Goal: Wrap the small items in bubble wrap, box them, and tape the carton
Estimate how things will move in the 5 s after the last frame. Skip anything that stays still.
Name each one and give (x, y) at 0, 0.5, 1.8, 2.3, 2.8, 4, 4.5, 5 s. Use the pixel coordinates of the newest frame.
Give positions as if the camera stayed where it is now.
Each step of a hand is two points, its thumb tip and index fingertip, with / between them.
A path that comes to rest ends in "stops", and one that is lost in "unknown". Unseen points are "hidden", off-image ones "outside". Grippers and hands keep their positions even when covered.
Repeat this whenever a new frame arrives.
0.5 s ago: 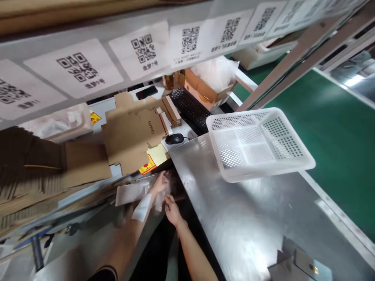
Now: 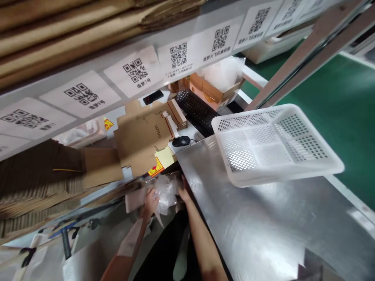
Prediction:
clear bubble wrap strip: (166, 193) (163, 193) (266, 200) outside (272, 227) (260, 229) (252, 234) (243, 239)
small light-blue packet: outside outside outside outside outside (280, 214) (287, 215) hidden
left hand: (156, 198)/(158, 193) (153, 194)/(152, 194) (195, 178)/(200, 177) (190, 245)/(185, 241) (246, 249)/(248, 234) (246, 230)/(253, 224) unknown

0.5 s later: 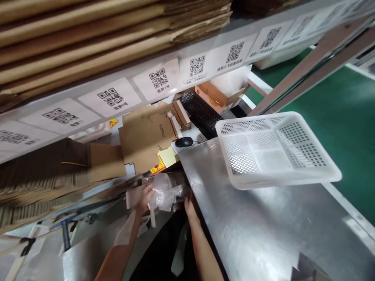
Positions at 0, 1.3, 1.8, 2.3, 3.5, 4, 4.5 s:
clear bubble wrap strip: (164, 192) (288, 228) outside (286, 248) (272, 242) (264, 250) (256, 259)
small light-blue packet: outside outside outside outside (277, 217) (283, 219) hidden
left hand: (154, 192)/(153, 192) (197, 178)/(201, 178) (189, 243)/(185, 239) (242, 250)/(245, 236) (243, 232)/(251, 226) unknown

